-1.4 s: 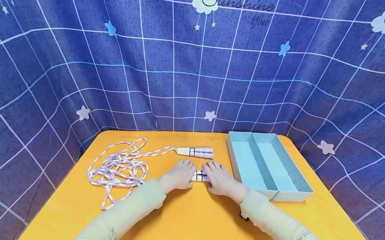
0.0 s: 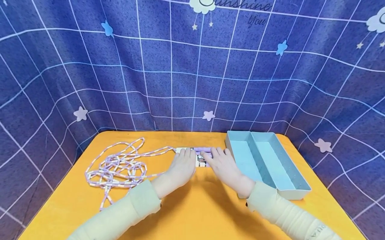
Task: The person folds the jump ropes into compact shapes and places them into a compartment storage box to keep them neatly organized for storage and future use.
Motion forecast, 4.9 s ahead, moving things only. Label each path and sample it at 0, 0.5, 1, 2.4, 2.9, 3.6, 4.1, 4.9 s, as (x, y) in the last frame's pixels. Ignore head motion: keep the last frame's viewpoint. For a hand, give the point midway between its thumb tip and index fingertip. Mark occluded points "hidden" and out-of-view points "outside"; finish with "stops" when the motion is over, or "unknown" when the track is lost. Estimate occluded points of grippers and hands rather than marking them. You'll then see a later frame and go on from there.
purple and white beaded jump rope: (202, 161) (207, 155) (217, 141) (220, 136) (211, 145) (202, 155) (207, 150) (216, 133)
left hand: (189, 161) (191, 157) (180, 162) (184, 171) (196, 147) (202, 128) (190, 130) (182, 144)
right hand: (202, 156) (209, 149) (225, 133) (230, 129) (218, 137) (207, 147) (215, 142) (227, 129)

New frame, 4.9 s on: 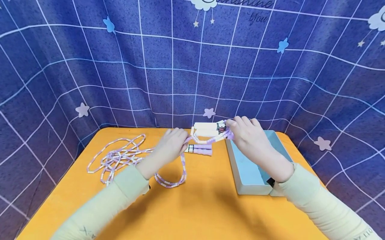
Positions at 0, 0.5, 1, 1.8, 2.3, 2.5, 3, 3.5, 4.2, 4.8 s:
purple and white beaded jump rope: (217, 130) (224, 118) (224, 119) (214, 140) (205, 153) (202, 160) (201, 165) (205, 160) (209, 153) (213, 135)
left hand: (182, 141) (185, 155) (193, 166) (196, 138) (194, 120) (193, 120) (185, 123) (175, 124) (169, 130) (178, 144)
right hand: (227, 126) (235, 118) (235, 118) (221, 136) (214, 146) (211, 151) (208, 156) (214, 152) (219, 147) (225, 132)

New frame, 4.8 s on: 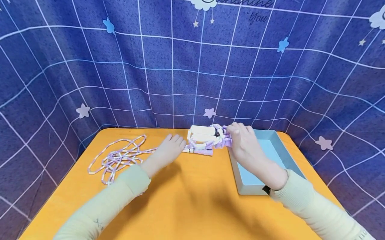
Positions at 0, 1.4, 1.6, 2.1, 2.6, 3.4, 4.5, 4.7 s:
purple and white beaded jump rope: (214, 135) (219, 120) (216, 123) (213, 134) (208, 151) (201, 168) (208, 173) (208, 172)
left hand: (179, 144) (200, 164) (201, 159) (203, 144) (199, 132) (188, 122) (170, 129) (173, 132)
right hand: (225, 132) (227, 118) (225, 121) (217, 131) (214, 144) (207, 157) (213, 162) (216, 161)

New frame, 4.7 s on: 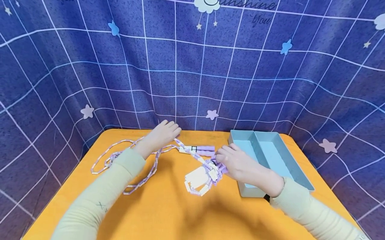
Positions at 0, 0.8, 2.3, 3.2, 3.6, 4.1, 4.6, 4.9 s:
purple and white beaded jump rope: (210, 173) (211, 136) (217, 125) (210, 146) (203, 157) (203, 163) (205, 173) (208, 176)
left hand: (175, 133) (187, 150) (206, 166) (203, 129) (197, 121) (190, 122) (180, 121) (175, 123)
right hand: (219, 163) (218, 137) (227, 122) (216, 138) (209, 146) (209, 149) (209, 158) (212, 159)

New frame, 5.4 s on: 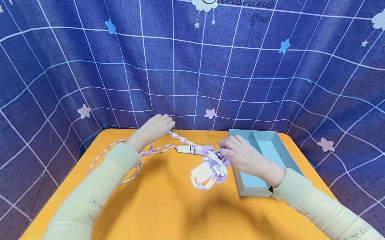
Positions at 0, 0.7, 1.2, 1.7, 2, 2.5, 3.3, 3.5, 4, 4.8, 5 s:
purple and white beaded jump rope: (214, 168) (210, 147) (210, 127) (219, 120) (219, 122) (218, 128) (207, 150) (204, 159) (204, 166) (210, 168) (212, 167)
left hand: (167, 126) (181, 148) (196, 163) (200, 173) (201, 177) (205, 171) (193, 135) (191, 128) (188, 125) (179, 119) (174, 119)
right hand: (217, 154) (219, 140) (220, 127) (229, 119) (230, 119) (228, 125) (215, 143) (211, 149) (209, 154) (214, 155) (215, 154)

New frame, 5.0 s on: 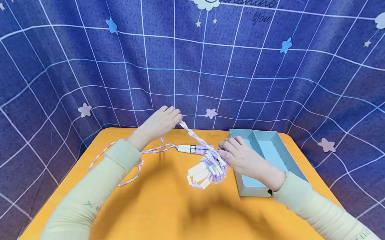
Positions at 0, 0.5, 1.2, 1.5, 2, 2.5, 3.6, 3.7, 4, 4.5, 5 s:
purple and white beaded jump rope: (212, 167) (217, 157) (220, 141) (221, 132) (224, 125) (220, 129) (205, 158) (205, 159) (205, 164) (209, 164) (211, 156)
left hand: (175, 119) (174, 129) (182, 143) (188, 151) (197, 161) (204, 168) (197, 132) (196, 131) (187, 123) (180, 120) (185, 133)
right hand: (215, 154) (223, 146) (231, 132) (232, 125) (236, 120) (231, 124) (213, 146) (213, 147) (212, 151) (215, 151) (218, 143)

